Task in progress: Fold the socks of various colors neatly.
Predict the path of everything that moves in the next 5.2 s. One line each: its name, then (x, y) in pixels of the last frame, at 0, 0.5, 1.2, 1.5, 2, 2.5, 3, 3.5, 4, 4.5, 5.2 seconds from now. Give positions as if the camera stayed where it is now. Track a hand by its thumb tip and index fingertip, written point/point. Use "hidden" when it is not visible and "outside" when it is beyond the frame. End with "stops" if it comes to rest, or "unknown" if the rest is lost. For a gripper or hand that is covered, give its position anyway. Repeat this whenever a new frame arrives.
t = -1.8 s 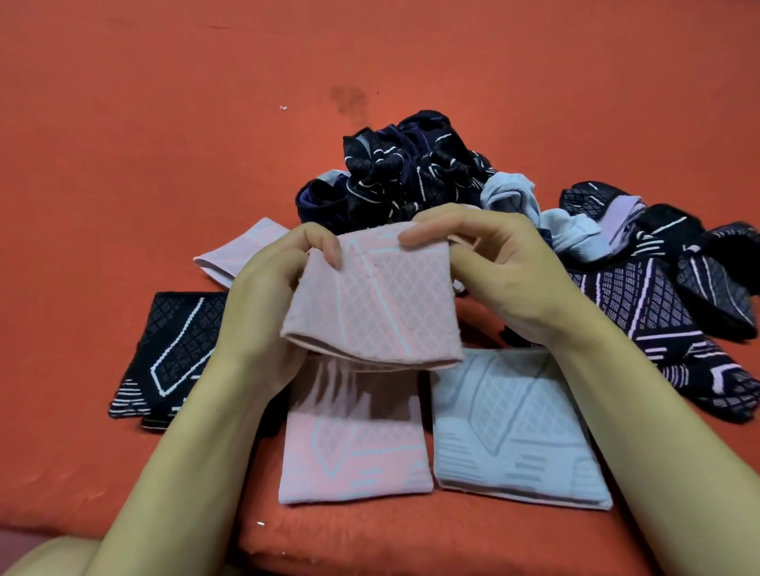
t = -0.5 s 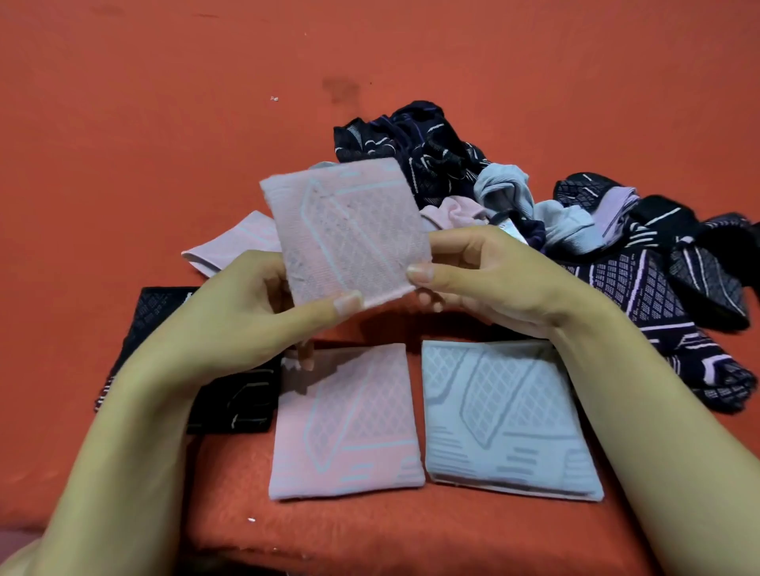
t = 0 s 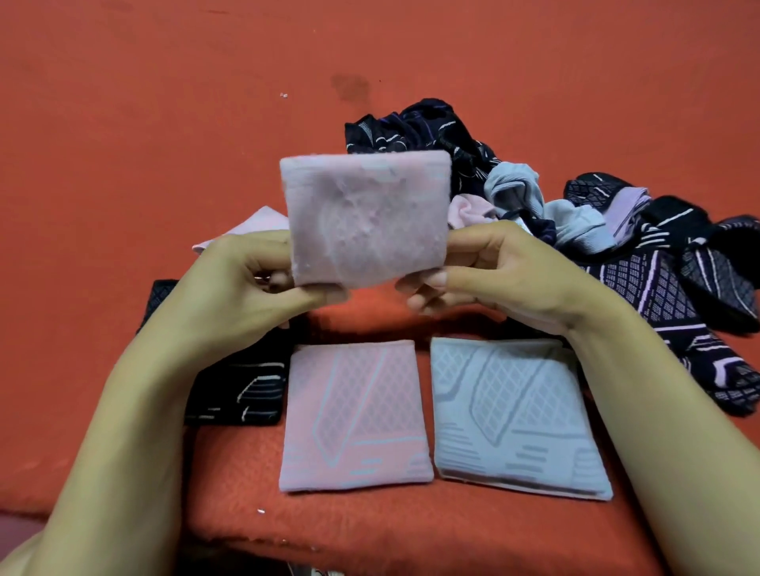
pink patterned sock: (367, 217) (357, 379) (357, 421) stops
pink patterned sock: (252, 227) (252, 227) (252, 227) (252, 227) (252, 227) (338, 195) (425, 271) (428, 284) (380, 253) (400, 258) (393, 266)
left hand: (357, 300)/(322, 299) (290, 319)/(342, 309) (328, 360)/(341, 359) (329, 303)/(339, 310) (310, 296)/(306, 280) (376, 292)/(352, 236) (322, 230)/(304, 162) (353, 253)/(393, 206) (320, 238)/(347, 219) (367, 258)/(384, 234) (346, 245)/(365, 214)
right hand: (427, 281)/(407, 271) (424, 327)/(391, 308) (393, 371)/(389, 352) (388, 364)/(388, 350) (390, 314)/(385, 323) (393, 269)/(405, 198) (451, 239)/(421, 211) (441, 221)/(432, 174) (426, 225)/(412, 235) (432, 205)/(414, 179) (414, 246)/(417, 224)

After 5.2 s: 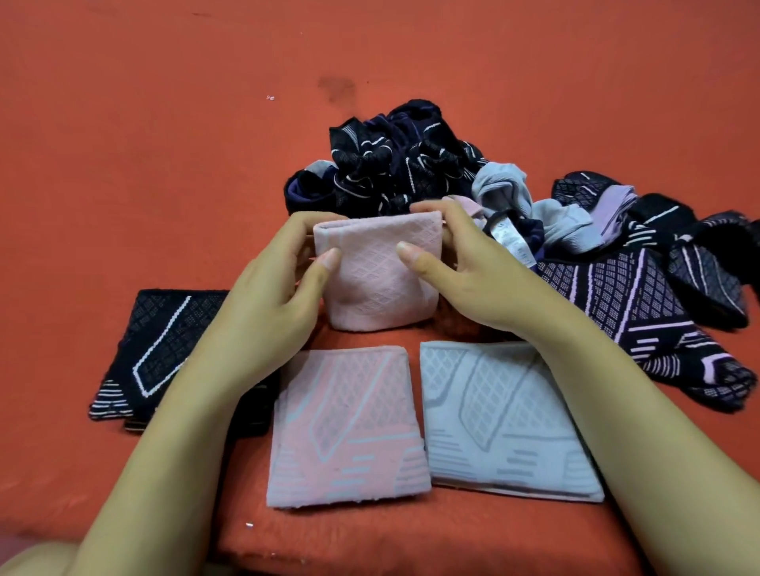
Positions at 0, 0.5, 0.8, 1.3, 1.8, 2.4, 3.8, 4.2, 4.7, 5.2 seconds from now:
pink patterned sock: (379, 272) (381, 271) (371, 253) (377, 346) (344, 414) (345, 424) stops
pink patterned sock: (468, 209) (468, 209) (468, 209) (468, 209) (468, 209) (435, 229) (353, 265) (350, 263) (350, 241) (361, 217)
left hand: (332, 251)/(350, 219) (335, 250)/(358, 204) (326, 242)/(321, 194) (337, 319)/(292, 361) (304, 405)/(247, 434) (352, 297)/(299, 362) (341, 250)/(327, 257) (306, 217)/(318, 250) (254, 184)/(289, 212) (262, 210)/(241, 171)
right hand: (402, 250)/(404, 228) (419, 222)/(413, 239) (407, 231)/(407, 233) (384, 273)/(386, 294) (371, 355)/(353, 342) (426, 251)/(421, 256) (415, 216)/(390, 229) (400, 244)/(399, 237) (444, 215)/(427, 220) (460, 204)/(465, 199)

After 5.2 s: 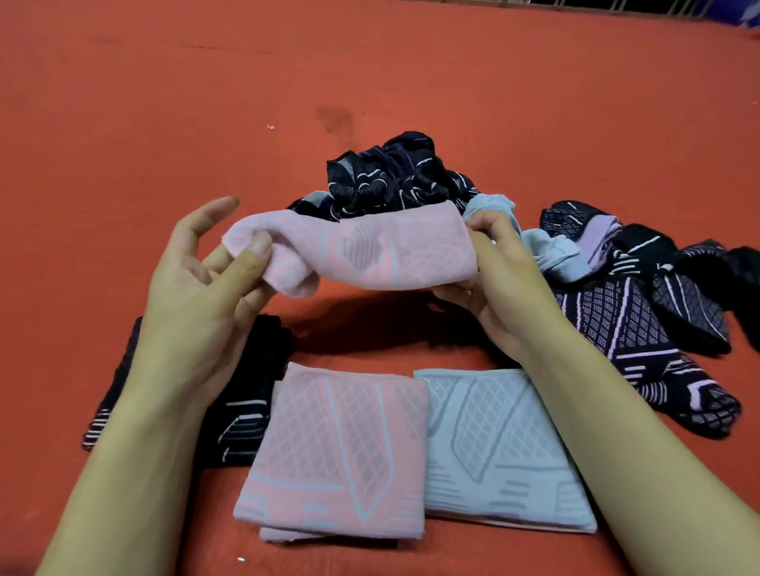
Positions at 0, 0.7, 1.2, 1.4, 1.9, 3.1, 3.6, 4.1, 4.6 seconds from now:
pink patterned sock: (356, 249) (377, 272) (396, 258) (392, 259) (377, 274) (360, 291) (362, 319) (358, 310) (361, 312)
left hand: (261, 240)/(242, 203) (266, 235)/(292, 225) (354, 323)/(347, 264) (325, 281)/(330, 277) (293, 255)/(308, 256) (317, 276)/(344, 256) (307, 290)/(318, 307) (274, 305)/(322, 304) (284, 269)/(313, 263)
right hand: (452, 234)/(457, 229) (486, 204)/(471, 212) (494, 191)/(482, 195) (509, 167)/(481, 191) (472, 208)/(481, 170) (397, 283)/(383, 261) (415, 275)/(414, 282) (415, 252)/(398, 238) (425, 261)/(393, 250)

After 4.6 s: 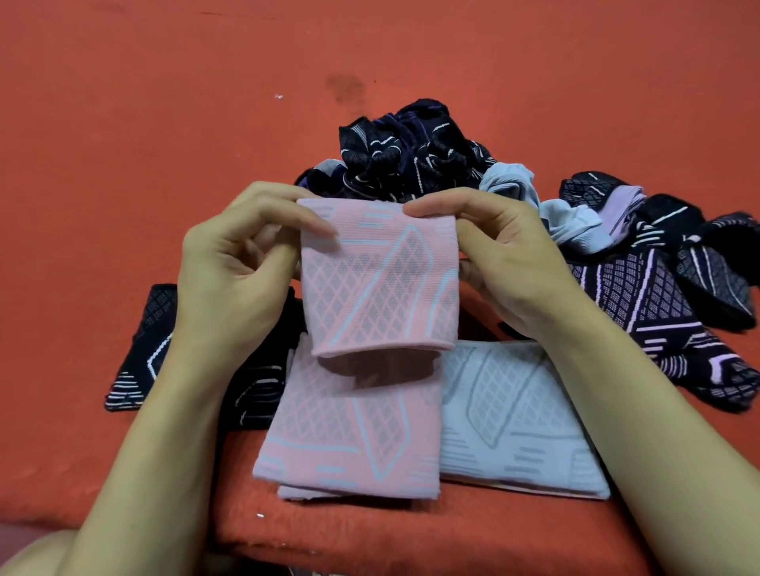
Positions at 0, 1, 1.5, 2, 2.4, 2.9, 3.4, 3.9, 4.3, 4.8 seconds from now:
pink patterned sock: (379, 277) (363, 330) (355, 356) (337, 433) (334, 440) (342, 419) (350, 416) stops
black sock with white pattern: (444, 162) (444, 162) (444, 162) (444, 162) (444, 162) (444, 162) (444, 162) (444, 162) (460, 178) (432, 209)

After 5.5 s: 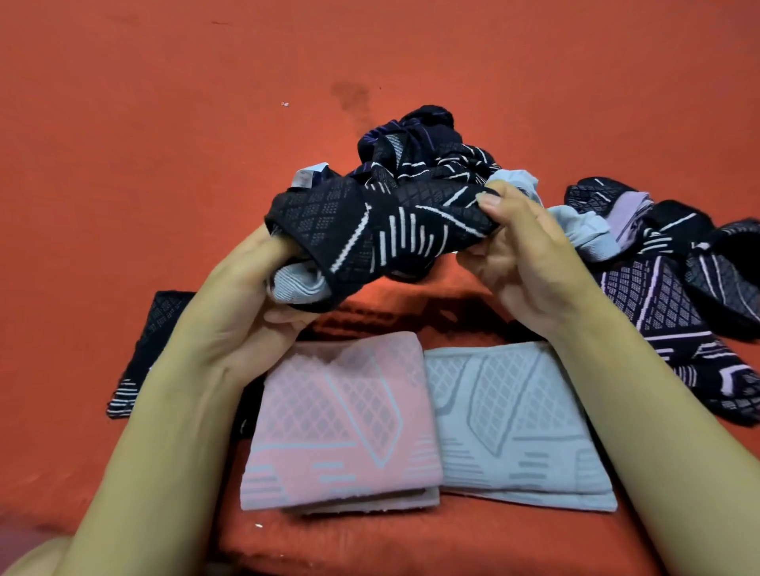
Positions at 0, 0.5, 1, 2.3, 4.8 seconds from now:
black sock with white pattern: (380, 232) (408, 233) (409, 225) (396, 225) (400, 283)
left hand: (327, 251)/(331, 253) (325, 278)/(316, 262) (302, 238)/(335, 193) (279, 181)/(307, 229) (355, 262)/(366, 264)
right hand: (470, 203)/(475, 206) (505, 178)/(511, 188) (521, 162)/(516, 188) (500, 174)/(506, 173) (449, 240)/(445, 243)

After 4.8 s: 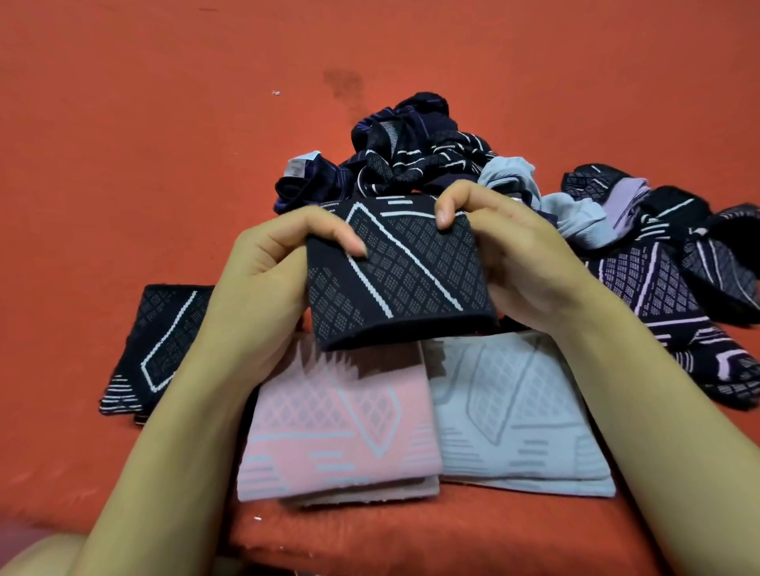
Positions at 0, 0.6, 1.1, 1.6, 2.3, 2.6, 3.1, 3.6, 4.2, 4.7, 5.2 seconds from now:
black sock with white pattern: (398, 271) (365, 213) (361, 240) (345, 244) (180, 322) (169, 365) (207, 351) (141, 340) stops
black sock with white pattern: hidden hidden hidden hidden (386, 236) (386, 236) (386, 236) (396, 238) (348, 244) (354, 233) (366, 229)
left hand: (351, 250)/(362, 252) (357, 249)/(277, 155) (298, 283)/(351, 221) (284, 241)/(324, 229) (155, 323)/(171, 259) (179, 348)/(177, 310) (210, 318)/(198, 303) (319, 287)/(322, 296) (350, 246)/(341, 193) (315, 224)/(333, 204) (285, 210)/(312, 197)
right hand: (447, 227)/(443, 230) (415, 244)/(397, 227) (434, 232)/(398, 205) (420, 251)/(382, 203) (420, 260)/(388, 234) (416, 270)/(387, 251) (426, 248)/(397, 229) (401, 256)/(387, 215) (411, 207)/(409, 165) (408, 221)/(406, 183) (450, 185)/(438, 178)

